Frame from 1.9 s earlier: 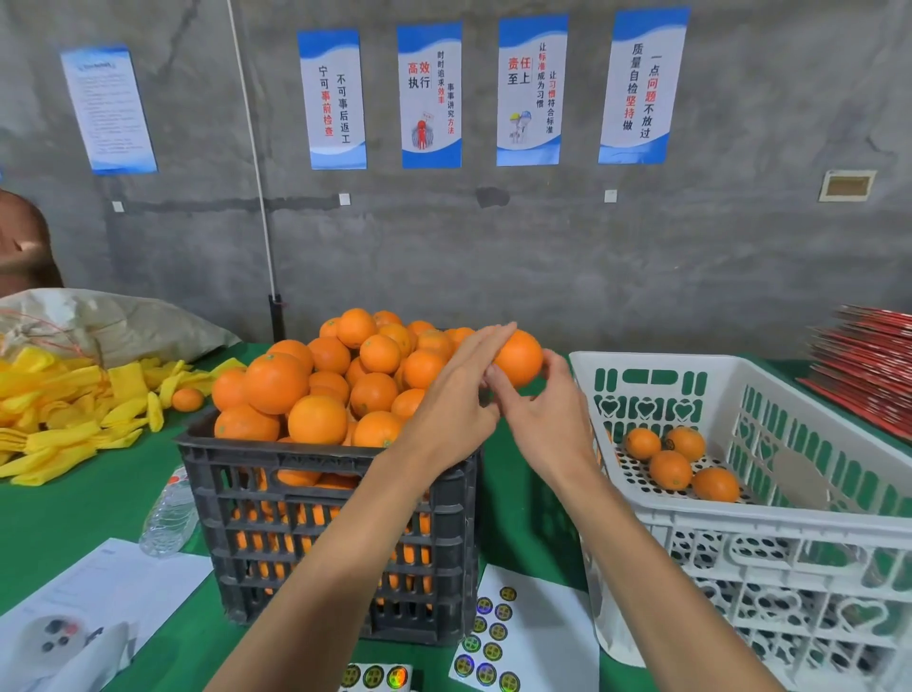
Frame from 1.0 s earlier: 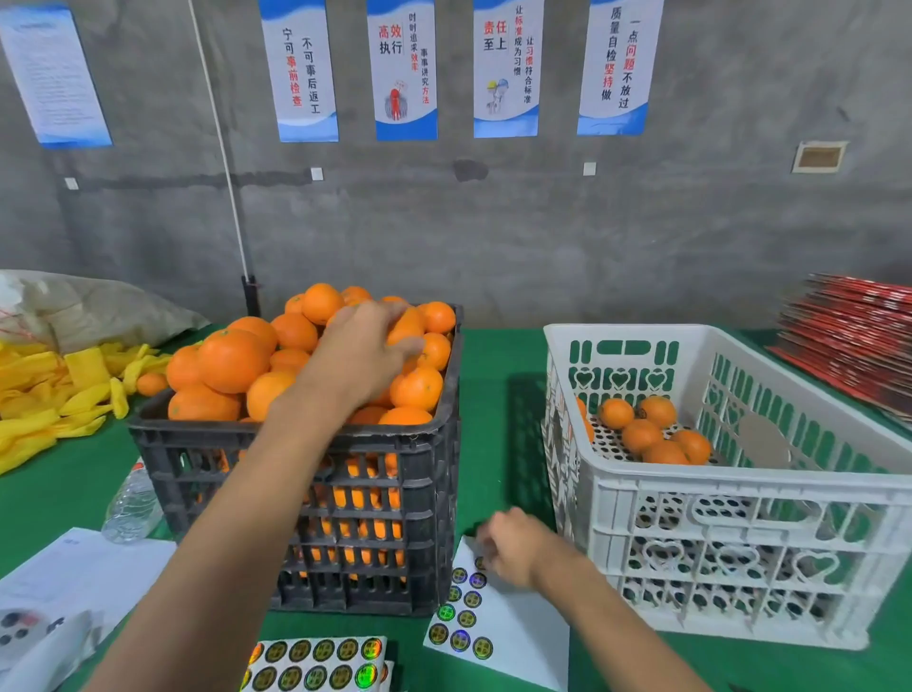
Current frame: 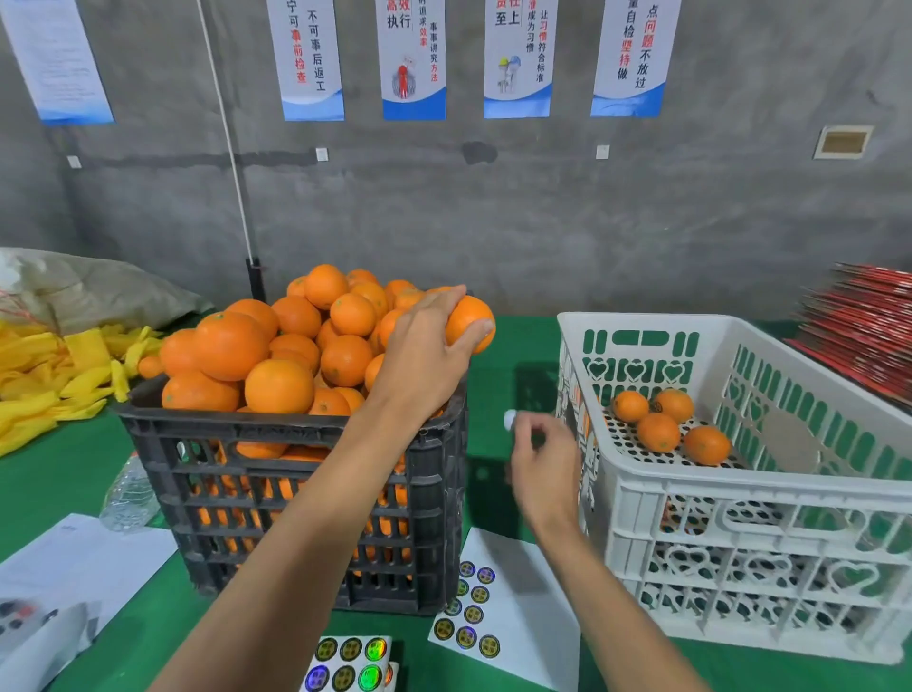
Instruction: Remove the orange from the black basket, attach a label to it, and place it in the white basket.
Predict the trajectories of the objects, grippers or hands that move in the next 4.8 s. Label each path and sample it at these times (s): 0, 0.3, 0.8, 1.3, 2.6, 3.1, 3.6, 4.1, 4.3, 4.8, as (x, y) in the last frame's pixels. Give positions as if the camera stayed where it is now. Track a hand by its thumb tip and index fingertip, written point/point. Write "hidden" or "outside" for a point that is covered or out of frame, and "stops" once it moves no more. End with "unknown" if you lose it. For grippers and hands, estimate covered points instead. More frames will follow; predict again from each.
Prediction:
orange: (469, 324) (476, 323) (582, 330) (659, 447) stops
orange: hidden hidden hidden hidden (438, 330) (442, 331) (440, 331) (445, 323) (437, 315) (586, 331)
left hand: (487, 320)/(459, 284) (494, 325)/(468, 288) (362, 348)/(351, 328) (324, 373)/(329, 348) (462, 334)/(468, 312) (463, 334)/(469, 312) (463, 338)/(468, 316) (468, 326)/(456, 292) (455, 332)/(437, 282) (391, 386)/(350, 353)
right hand: (521, 417)/(507, 437) (513, 299)/(494, 321) (578, 342)/(593, 310) (511, 399)/(506, 396) (467, 568)/(479, 561) (478, 552)/(476, 561) (502, 527)/(500, 544) (491, 315)/(481, 318) (479, 318)/(456, 337) (581, 357)/(618, 301)

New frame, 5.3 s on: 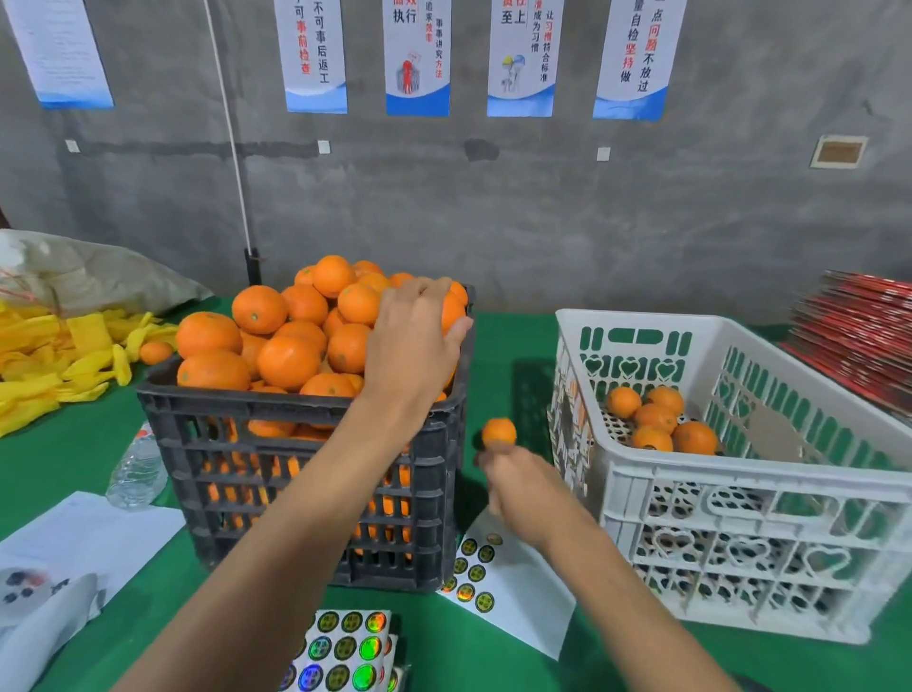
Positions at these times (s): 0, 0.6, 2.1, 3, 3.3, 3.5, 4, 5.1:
orange: (499, 434) (499, 434) (499, 434) (483, 400) (501, 357) (551, 305) hidden hidden
orange: hidden hidden (414, 277) (437, 294) (410, 282) (441, 273) (505, 338) (504, 379)
white sticker sheet: (510, 585) (499, 598) (503, 563) (503, 563) (503, 563) (503, 563) (503, 563) (506, 586)
left hand: (469, 316)/(446, 287) (456, 311)/(425, 274) (400, 286)/(412, 254) (456, 314)/(450, 266) (432, 300)/(416, 255) (465, 292)/(445, 244) (531, 368)/(513, 306) (533, 404)/(527, 345)
right hand: (508, 479)/(492, 473) (495, 545)/(495, 540) (625, 347)/(614, 328) (464, 426)/(475, 398) (496, 358)/(510, 369) (572, 315)/(536, 322) (513, 393)/(505, 380) (463, 559)/(467, 555)

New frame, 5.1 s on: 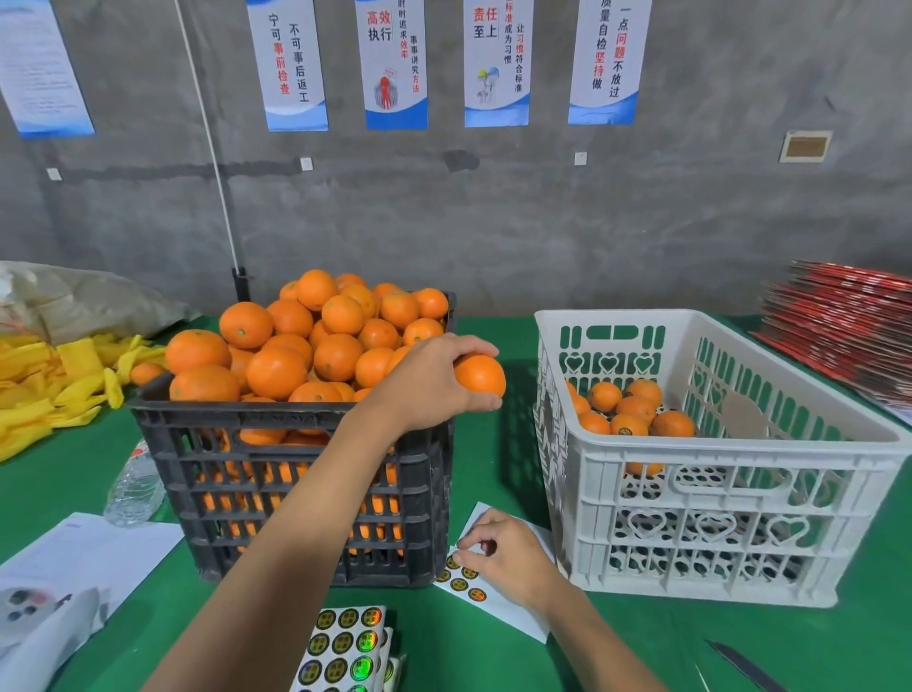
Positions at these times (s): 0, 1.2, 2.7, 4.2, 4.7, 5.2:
orange: (479, 378) (506, 352) hidden hidden hidden hidden
left hand: (506, 399)/(499, 345) (480, 370)/(491, 313) (431, 351)/(418, 307) (423, 333)/(407, 316) (427, 344)/(416, 314) (425, 350)/(412, 321)
right hand: (452, 554)/(457, 551) (501, 333)/(481, 351) (495, 439)/(483, 446) (446, 581)/(449, 552) (446, 565)/(449, 548) (459, 545)/(468, 546)

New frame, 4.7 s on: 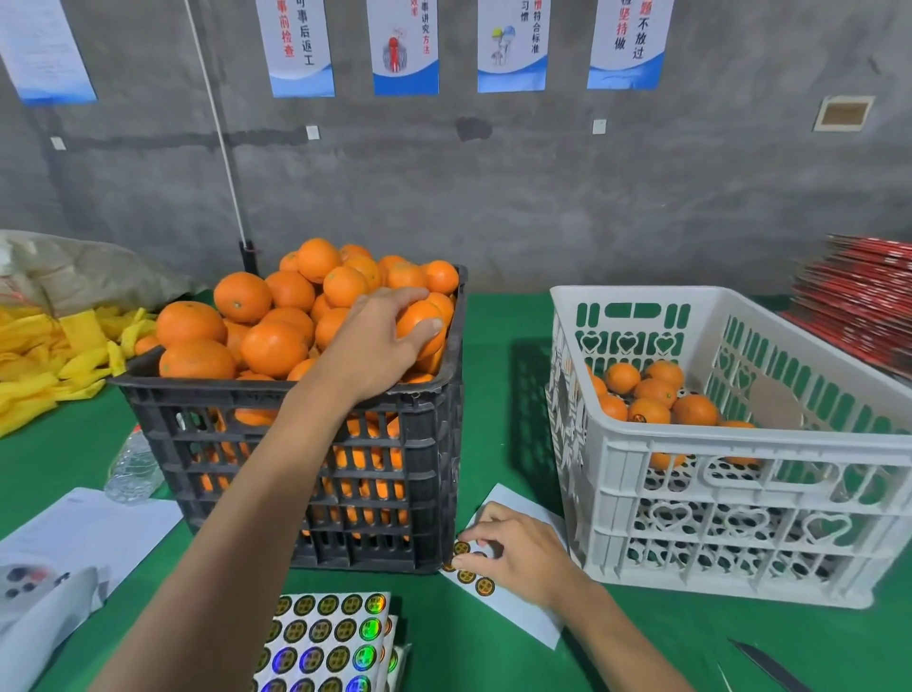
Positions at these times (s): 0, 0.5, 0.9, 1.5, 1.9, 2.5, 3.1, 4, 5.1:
orange: (420, 327) (417, 332) (415, 332) (414, 332) (414, 331) (415, 334) (415, 333) (421, 326) (640, 388)
left hand: (436, 320)/(424, 286) (433, 326)/(420, 294) (432, 324)/(416, 292) (432, 323)/(415, 292) (430, 320)/(412, 292) (430, 323)/(413, 297) (430, 321)/(412, 294) (436, 314)/(420, 281) (415, 353)/(383, 309)
right hand: (453, 552)/(457, 533) (467, 532)/(477, 532) (478, 523)/(481, 532) (477, 520)/(485, 526) (472, 534)/(469, 522) (481, 526)/(489, 526) (475, 529)/(474, 526) (495, 366)/(487, 368) (530, 335)/(532, 318)

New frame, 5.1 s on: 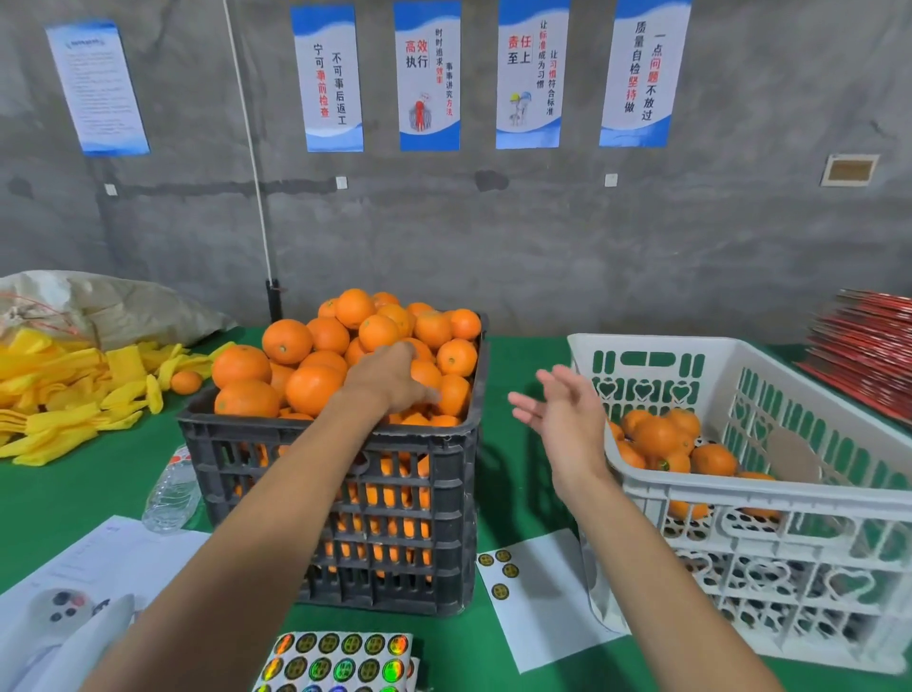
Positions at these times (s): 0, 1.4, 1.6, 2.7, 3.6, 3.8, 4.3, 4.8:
orange: (420, 377) (450, 366) (448, 365) (449, 363) (449, 362) (451, 361) (513, 347) (666, 467)
white sticker sheet: (546, 596) (536, 603) (535, 602) (531, 592) stops
round sticker: hidden hidden hidden hidden (490, 530) (522, 428) hidden hidden
left hand: (442, 398)/(413, 355) (475, 365)/(432, 345) (475, 364)/(432, 342) (473, 363)/(433, 341) (473, 363)/(432, 339) (478, 364)/(438, 336) (494, 382)/(503, 321) (385, 377)/(375, 356)
right hand: (551, 384)/(552, 368) (490, 548)/(497, 561) (491, 554)/(494, 549) (485, 559)/(486, 544) (501, 527)/(497, 542) (530, 433)/(522, 438) (507, 335)/(513, 345) (569, 376)/(578, 371)

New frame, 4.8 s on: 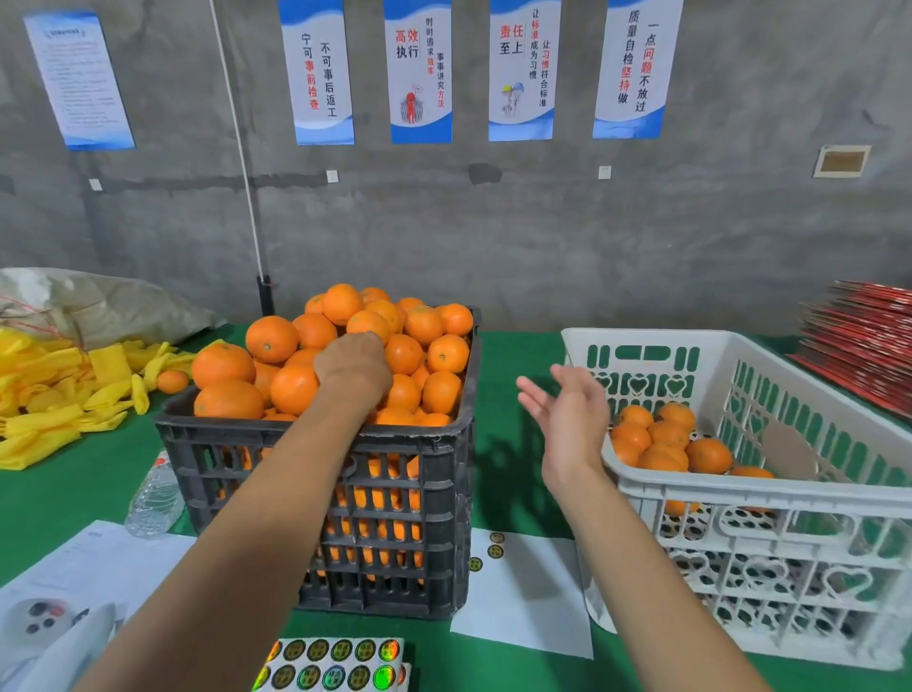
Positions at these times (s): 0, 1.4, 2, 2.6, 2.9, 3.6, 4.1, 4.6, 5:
orange: hidden (427, 366) (473, 340) (658, 400) hidden hidden hidden hidden hidden
orange: hidden hidden hidden hidden hidden (426, 363) (434, 362) (512, 334) (659, 401)
left hand: (373, 374)/(364, 353) (453, 378)/(409, 343) (489, 364)/(465, 312) (326, 381)/(305, 358) (343, 366)/(318, 338) (447, 372)/(417, 336) (457, 371)/(432, 332) (501, 366)/(515, 306) (413, 390)/(393, 367)
right hand: (563, 372)/(572, 366) (486, 552)/(484, 561) (509, 333)/(499, 333) (591, 338)/(582, 343) (512, 463)/(506, 462) (498, 550)/(501, 555) (526, 489)/(519, 497) (519, 335)/(515, 334) (589, 360)/(592, 357)

